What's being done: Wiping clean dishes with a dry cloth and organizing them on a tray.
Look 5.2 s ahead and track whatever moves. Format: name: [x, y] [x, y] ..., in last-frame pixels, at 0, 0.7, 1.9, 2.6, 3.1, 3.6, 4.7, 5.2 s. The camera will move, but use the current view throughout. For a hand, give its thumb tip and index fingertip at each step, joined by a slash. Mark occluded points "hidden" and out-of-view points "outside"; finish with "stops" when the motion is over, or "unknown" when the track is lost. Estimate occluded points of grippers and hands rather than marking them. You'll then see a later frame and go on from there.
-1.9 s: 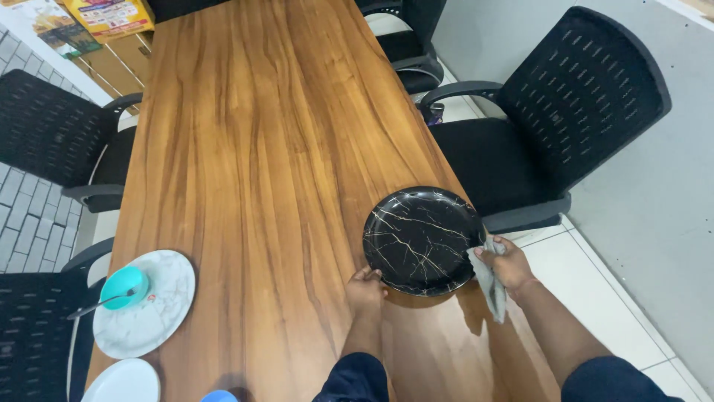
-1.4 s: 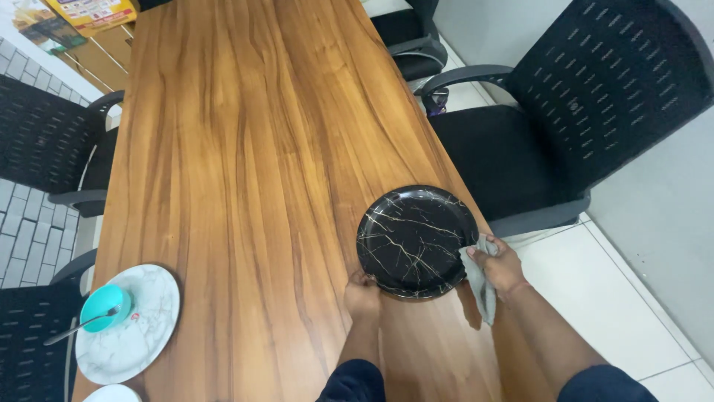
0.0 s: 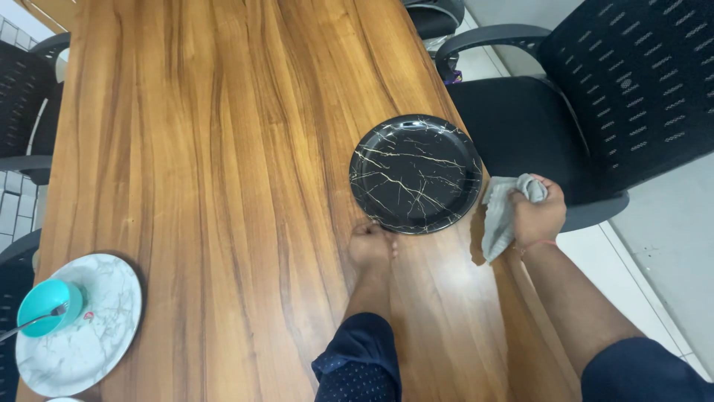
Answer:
grey cloth: [502, 212] [376, 305] outside outside outside outside [471, 289] [461, 255]
small blue bowl: outside outside outside outside outside [294, 369] [432, 228] [427, 197]
left hand: [376, 223]/[378, 224] [350, 266]/[372, 249] outside outside outside [274, 369]/[272, 353] [408, 247]/[410, 232] [406, 222]/[407, 210]
right hand: [513, 192]/[529, 179] [356, 311]/[366, 269] outside outside outside [380, 394]/[386, 368] [462, 242]/[461, 233] [448, 209]/[450, 200]

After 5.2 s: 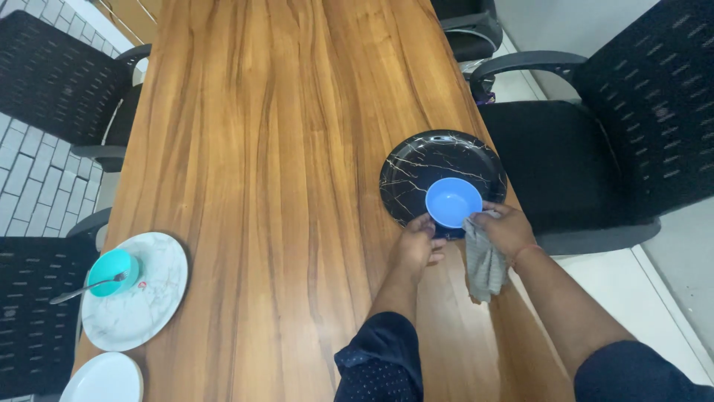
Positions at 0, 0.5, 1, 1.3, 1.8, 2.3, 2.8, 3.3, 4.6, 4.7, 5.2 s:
grey cloth: [483, 261] [458, 243] [451, 223] [453, 219] [449, 264] [325, 382] outside outside hidden hidden hidden
small blue bowl: [453, 202] [444, 182] [433, 158] [433, 158] [433, 158] [433, 158] [433, 158] hidden hidden hidden hidden
left hand: [430, 225]/[432, 214] [439, 214]/[422, 192] [441, 204]/[432, 183] [443, 205]/[434, 185] [447, 262]/[423, 234] [311, 384]/[304, 332] outside outside unknown
right hand: [473, 215]/[475, 207] [458, 199]/[460, 193] [453, 180]/[455, 172] [458, 177]/[462, 166] [459, 228]/[459, 215] [329, 354]/[326, 317] outside outside unknown

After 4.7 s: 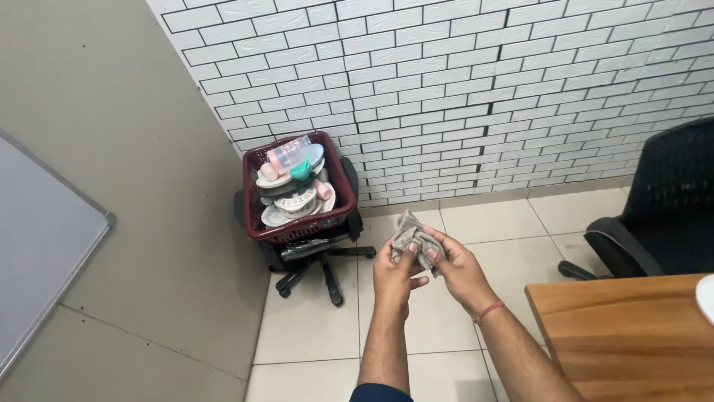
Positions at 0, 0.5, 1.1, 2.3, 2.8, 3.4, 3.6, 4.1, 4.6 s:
grey cloth: [415, 239] [346, 191] [320, 135] [314, 148] [320, 166] [317, 164] [317, 170] [319, 171] [324, 173]
left hand: [414, 245]/[408, 233] [341, 192]/[349, 191] [317, 137]/[320, 137] [261, 180]/[248, 191] [258, 180]/[260, 195] [254, 181]/[252, 188] stops
right hand: [429, 250]/[422, 230] [353, 191]/[353, 179] [320, 137]/[322, 127] [318, 142]/[318, 146] [323, 155]/[326, 160] [312, 159]/[315, 162] [313, 164]/[323, 167] [315, 166]/[326, 163] [321, 167]/[331, 165]

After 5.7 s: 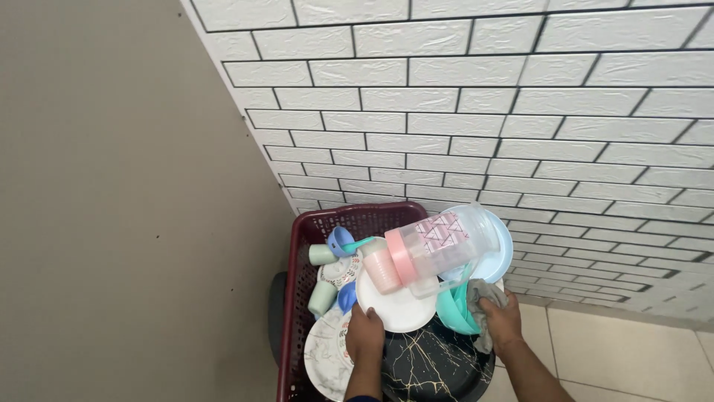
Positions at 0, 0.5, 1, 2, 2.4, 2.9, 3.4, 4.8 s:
grey cloth: [484, 306] [618, 394] outside hidden hidden hidden hidden hidden
stack of plates with teal bowl and pink cup: [430, 323] [545, 395] outside hidden hidden hidden hidden hidden
clear pitcher with pink lid: [441, 242] [597, 302] outside hidden hidden hidden hidden hidden
light blue plate: [473, 245] [648, 329] outside hidden hidden hidden hidden hidden
teal plastic spoon: [462, 291] [605, 376] outside hidden hidden hidden hidden hidden
left hand: [371, 309]/[360, 305] [474, 333]/[464, 328] outside unknown
right hand: [482, 301]/[494, 289] [620, 392]/[639, 381] outside unknown

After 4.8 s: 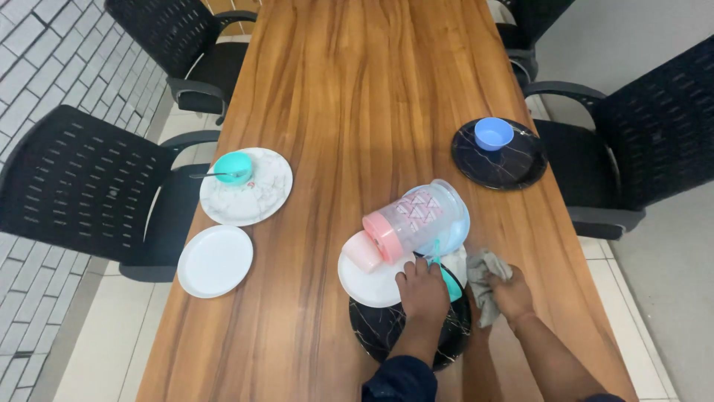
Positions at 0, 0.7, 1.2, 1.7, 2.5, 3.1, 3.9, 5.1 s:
grey cloth: [484, 283] [511, 286] [511, 264] [528, 261] [606, 276] [696, 279] [684, 156] [533, 171]
teal plastic spoon: [436, 252] [425, 266] [468, 276] [526, 291] [571, 259] [653, 245] [675, 207] [531, 109]
left hand: [442, 283]/[438, 272] [435, 286]/[432, 287] [499, 273]/[494, 275] [510, 283]/[522, 290] [570, 259]/[599, 247] [616, 237]/[644, 238] [656, 171]/[659, 181] [534, 162]/[513, 160]
right hand: [490, 276]/[495, 271] [513, 278]/[509, 270] [518, 265]/[512, 247] [534, 274]/[530, 252] [620, 273]/[610, 253] [699, 266]/[677, 265] [702, 140]/[709, 115] [532, 93]/[528, 95]

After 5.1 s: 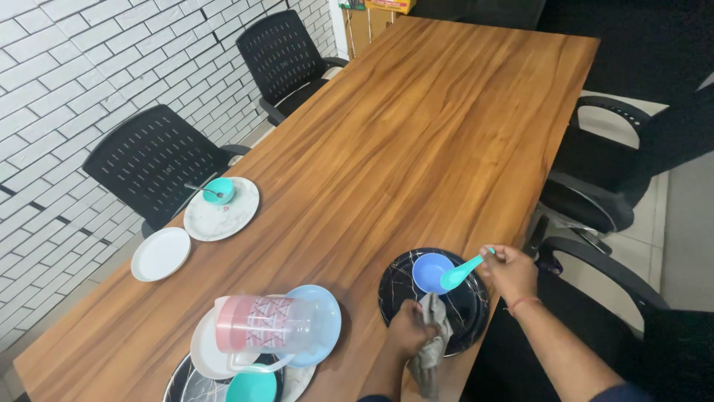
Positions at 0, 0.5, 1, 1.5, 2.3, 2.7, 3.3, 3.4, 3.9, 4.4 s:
grey cloth: [431, 341] [424, 320] [427, 318] [397, 305] [348, 341] [339, 351] [333, 334] [337, 323] [361, 307] [381, 329]
clear pitcher with pink lid: [270, 325] [270, 325] [270, 325] [270, 325] [270, 325] [257, 305] [228, 315] [230, 316] [246, 328] [247, 323]
light blue plate: [306, 325] [306, 325] [306, 325] [306, 325] [306, 325] [299, 307] [292, 316] [298, 309] [316, 279] [320, 313]
teal plastic spoon: [464, 270] [451, 267] [436, 265] stops
left hand: [437, 332]/[420, 314] [428, 306]/[413, 297] [427, 302]/[413, 295] [380, 287]/[380, 282] [275, 371]/[264, 343] [293, 338]/[298, 307] [271, 354]/[269, 344] [269, 358]/[267, 349] [289, 376]/[287, 365] [273, 333]/[303, 313]
right hand: [481, 252]/[481, 251] [467, 253]/[468, 252] [462, 252]/[464, 248] [384, 314]/[374, 281] [334, 325]/[340, 309] [324, 328]/[330, 324] [322, 316]/[331, 307] [326, 308]/[338, 295] [353, 290]/[361, 280] [366, 314]/[367, 300]

